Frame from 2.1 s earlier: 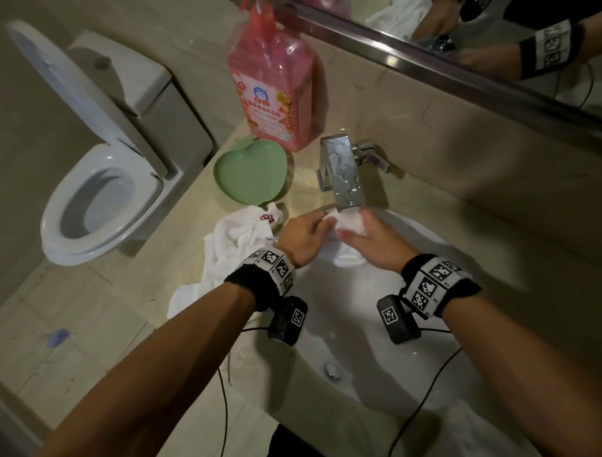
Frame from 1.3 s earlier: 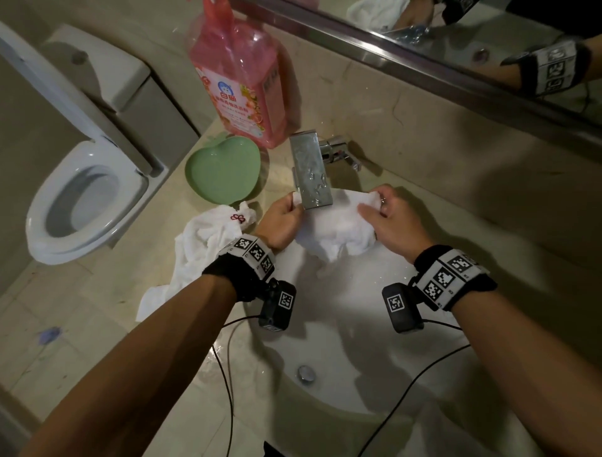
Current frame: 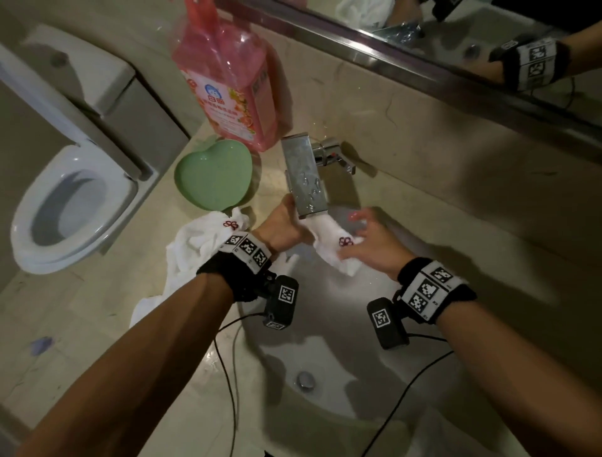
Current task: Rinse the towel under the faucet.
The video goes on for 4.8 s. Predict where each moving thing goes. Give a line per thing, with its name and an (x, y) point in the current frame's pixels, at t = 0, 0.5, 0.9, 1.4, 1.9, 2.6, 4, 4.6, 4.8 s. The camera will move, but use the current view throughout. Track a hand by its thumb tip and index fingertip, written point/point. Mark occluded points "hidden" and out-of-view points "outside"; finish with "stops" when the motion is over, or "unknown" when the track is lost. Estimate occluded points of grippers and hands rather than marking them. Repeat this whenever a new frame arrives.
white towel with red emblem: (334, 241) (316, 241) (330, 238) (323, 242) (324, 236) (327, 233) (318, 244) (301, 240) (318, 236)
left hand: (319, 243)/(316, 203) (305, 236)/(320, 206) (313, 259)/(325, 211) (309, 234)/(318, 222) (311, 234)/(308, 231) (313, 238)/(317, 222) (311, 227)/(311, 223) (299, 227)/(286, 250) (303, 231)/(299, 243)
right hand: (337, 254)/(346, 220) (304, 260)/(304, 234) (318, 251)/(328, 228) (313, 267)/(312, 238) (314, 245)/(320, 238) (322, 255)/(326, 222) (325, 226)/(324, 247) (309, 215)/(311, 208) (324, 214)/(331, 213)

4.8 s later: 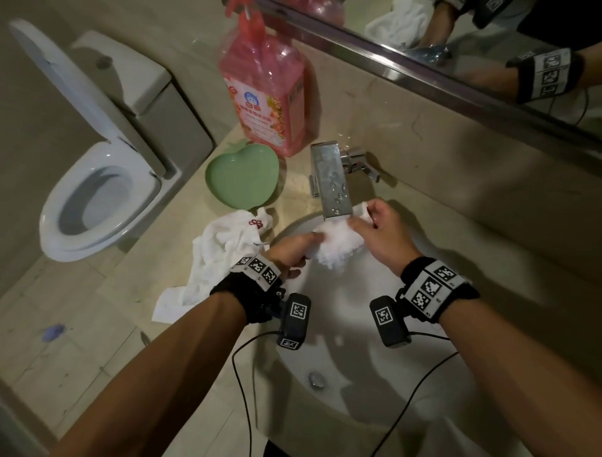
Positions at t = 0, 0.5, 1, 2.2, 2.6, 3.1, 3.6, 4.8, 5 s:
white towel with red emblem: (340, 239) (364, 231) (342, 238) (343, 233) (349, 233) (341, 236) (345, 236) (336, 249) (328, 246)
left hand: (325, 233)/(319, 245) (329, 216)/(329, 210) (324, 243)/(318, 218) (336, 232)/(341, 227) (345, 260)/(342, 231) (330, 228)/(323, 228) (351, 233)/(337, 237) (313, 216)/(311, 236) (304, 211)/(306, 219)
right hand: (347, 218)/(354, 218) (381, 216)/(390, 217) (348, 252)/(352, 229) (324, 251)/(333, 217) (353, 241)/(357, 218) (327, 261)/(336, 245) (341, 244)/(350, 240) (339, 229)/(340, 224) (345, 243)/(362, 254)

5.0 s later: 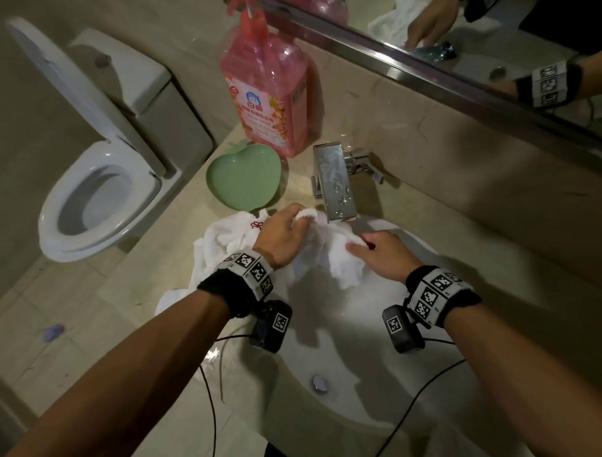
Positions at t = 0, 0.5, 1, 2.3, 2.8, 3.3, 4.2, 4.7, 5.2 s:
white towel with red emblem: (331, 249) (335, 245) (335, 238) (348, 237) (345, 239) (348, 234) (335, 233) (352, 237) (331, 241)
left hand: (306, 213)/(309, 221) (296, 214)/(294, 225) (324, 239)/(328, 234) (340, 244)/(340, 219) (341, 231)/(333, 233) (350, 238)/(346, 233) (335, 247)/(333, 222) (344, 239)/(342, 218) (333, 245)/(330, 223)
right hand: (348, 245)/(365, 257) (367, 226)/(369, 233) (337, 246)/(327, 234) (349, 252)/(350, 232) (336, 250)/(346, 242) (342, 248)/(344, 226) (339, 247)/(345, 233) (353, 245)/(354, 221) (340, 237)/(345, 228)

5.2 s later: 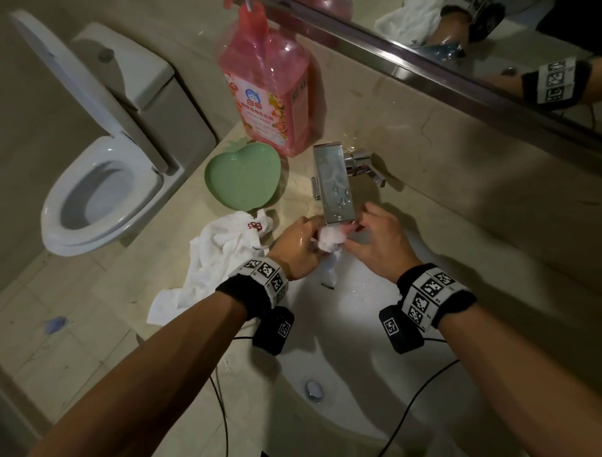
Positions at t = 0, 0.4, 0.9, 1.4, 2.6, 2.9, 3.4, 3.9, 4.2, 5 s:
white towel with red emblem: (330, 244) (325, 242) (353, 242) (338, 245) (340, 240) (349, 244) (337, 239) (346, 239) stops
left hand: (332, 248)/(330, 226) (317, 241)/(306, 224) (339, 235)/(332, 217) (319, 250)/(307, 218) (335, 264)/(325, 228) (330, 241)/(330, 234) (330, 255)/(322, 240) (347, 242)/(339, 231) (341, 254)/(341, 229) (327, 229)/(330, 220)
right hand: (340, 240)/(344, 231) (337, 235)/(331, 224) (361, 232)/(367, 220) (357, 254)/(357, 220) (351, 239)/(343, 222) (354, 263)/(358, 233) (329, 261)/(333, 244) (343, 253)/(350, 244) (349, 251)/(333, 234) (354, 252)/(357, 229)

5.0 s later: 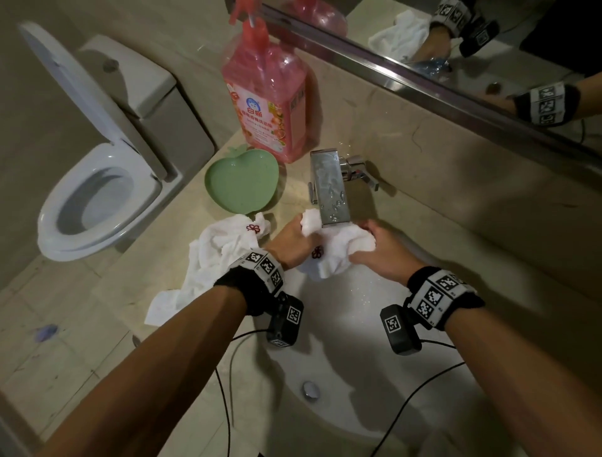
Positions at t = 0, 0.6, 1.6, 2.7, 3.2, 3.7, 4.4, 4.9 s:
white towel with red emblem: (338, 245) (336, 248) (343, 244) (340, 243) (330, 238) (331, 245) (329, 249) (324, 250)
left hand: (323, 231)/(326, 223) (303, 243)/(314, 240) (337, 263)/(330, 248) (341, 251)/(340, 246) (325, 252)/(312, 235) (327, 224)/(317, 220) (300, 233)/(313, 217) (314, 229)/(303, 235)
right hand: (348, 254)/(352, 232) (361, 242)/(352, 230) (349, 249)/(341, 235) (335, 254)/(336, 236) (335, 254)/(338, 216) (336, 246)/(343, 226) (349, 251)/(336, 230) (333, 256)/(329, 232)

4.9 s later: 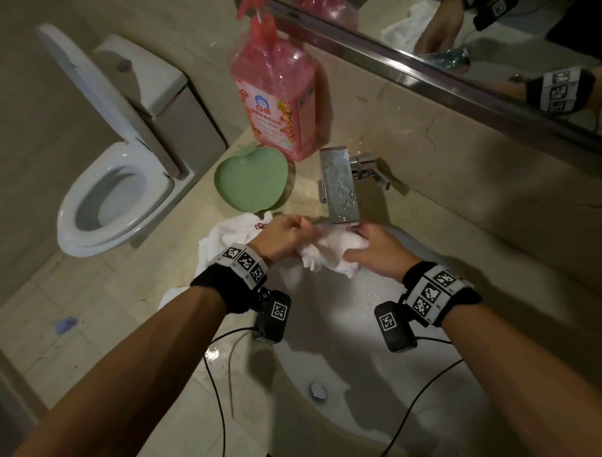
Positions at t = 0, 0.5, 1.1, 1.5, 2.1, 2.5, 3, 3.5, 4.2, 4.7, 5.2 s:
white towel with red emblem: (333, 250) (348, 238) (345, 239) (344, 241) (341, 241) (348, 250) (337, 246) (341, 242) (351, 241) (336, 235) (352, 233)
left hand: (323, 229)/(312, 235) (336, 250)/(342, 238) (342, 253)/(338, 245) (353, 257)/(344, 234) (337, 255)/(328, 229) (339, 225)/(334, 224) (306, 236)/(317, 222) (330, 250)/(321, 225) (342, 239)/(341, 227) (331, 256)/(318, 229) (342, 259)/(339, 218)
right hand: (342, 256)/(339, 231) (343, 253)/(345, 222) (339, 251)/(338, 245) (339, 259)/(336, 236) (330, 262)/(344, 226) (357, 235)/(355, 238) (370, 241)/(347, 235) (355, 253)/(361, 216) (350, 258)/(355, 211) (330, 245)/(325, 232) (351, 244)/(371, 189)

